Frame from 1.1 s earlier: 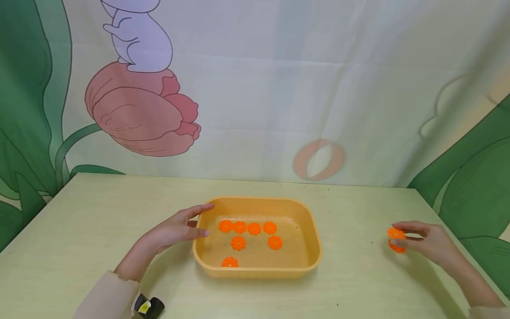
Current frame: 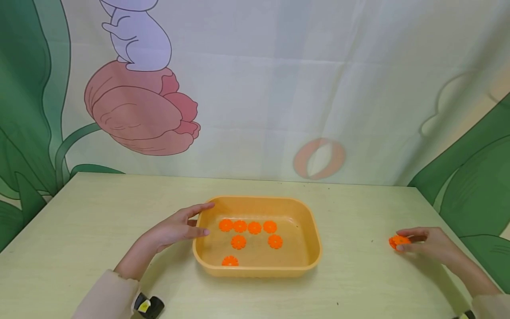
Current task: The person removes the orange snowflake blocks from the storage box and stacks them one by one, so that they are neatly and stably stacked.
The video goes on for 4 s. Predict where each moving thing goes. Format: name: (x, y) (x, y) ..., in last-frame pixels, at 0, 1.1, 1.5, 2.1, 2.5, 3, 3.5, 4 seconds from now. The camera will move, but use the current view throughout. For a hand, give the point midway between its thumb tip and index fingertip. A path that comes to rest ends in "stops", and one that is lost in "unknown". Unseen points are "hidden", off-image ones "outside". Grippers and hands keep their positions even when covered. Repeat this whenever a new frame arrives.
right hand: (386, 234) (383, 236) (385, 233) (373, 218) (349, 214) (322, 212) (292, 217) (273, 224)

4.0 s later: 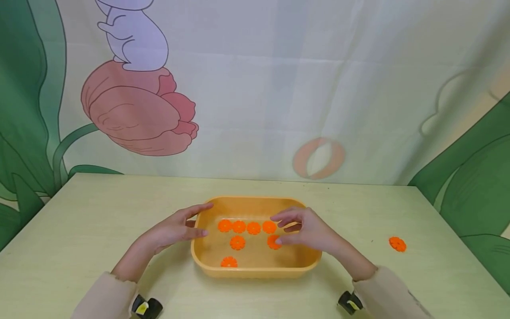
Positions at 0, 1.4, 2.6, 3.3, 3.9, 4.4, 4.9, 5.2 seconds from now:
orange snowflake block: (274, 242) (274, 242) (272, 240) (283, 231) (305, 224) (329, 221) (351, 226) (362, 227)
right hand: (272, 225) (270, 236) (268, 235) (276, 228) (295, 220) (319, 218) (339, 220) (349, 221)

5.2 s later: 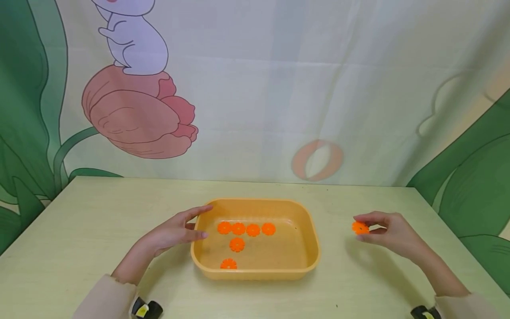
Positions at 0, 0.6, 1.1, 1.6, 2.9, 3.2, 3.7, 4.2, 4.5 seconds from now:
orange snowflake block: (360, 228) (383, 230) (396, 233) (401, 239) (397, 242) stops
right hand: (347, 223) (369, 223) (382, 227) (386, 233) (382, 236) (383, 236) (384, 221) (358, 215) (343, 214)

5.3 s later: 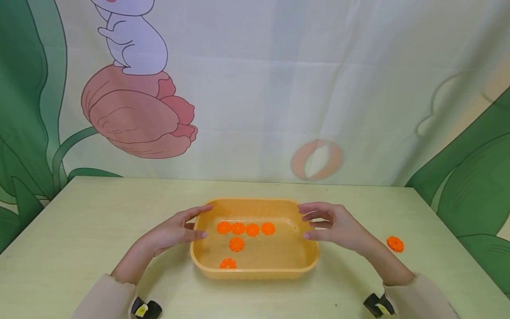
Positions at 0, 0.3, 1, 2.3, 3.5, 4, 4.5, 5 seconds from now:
orange snowflake block: (268, 229) (268, 229) (268, 229) (267, 231) (267, 233) (267, 234) (269, 226) (284, 217)
right hand: (297, 217) (282, 218) (268, 217) (264, 225) (265, 229) (266, 230) (265, 224) (279, 215)

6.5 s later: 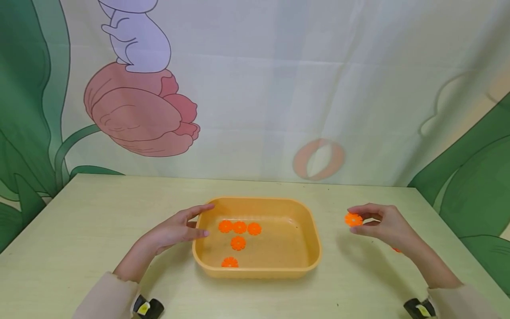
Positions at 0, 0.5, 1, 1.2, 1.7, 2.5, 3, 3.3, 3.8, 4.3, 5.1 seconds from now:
orange snowflake block: (354, 220) (375, 225) (389, 230) (392, 232) (400, 235) (401, 240) (398, 241) stops
right hand: (342, 214) (362, 219) (374, 224) (376, 225) (385, 229) (384, 235) (383, 236) (383, 236) (387, 229) (376, 219) (332, 212)

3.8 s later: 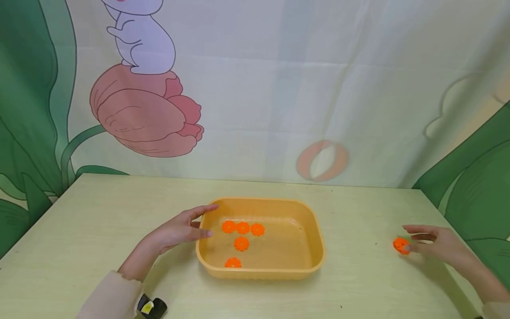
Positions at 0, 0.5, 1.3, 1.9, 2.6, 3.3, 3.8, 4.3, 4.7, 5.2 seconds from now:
right hand: (391, 231) (380, 220) (335, 213) (300, 217) (272, 223) (259, 224) (255, 226) (255, 230) (256, 232) (260, 234)

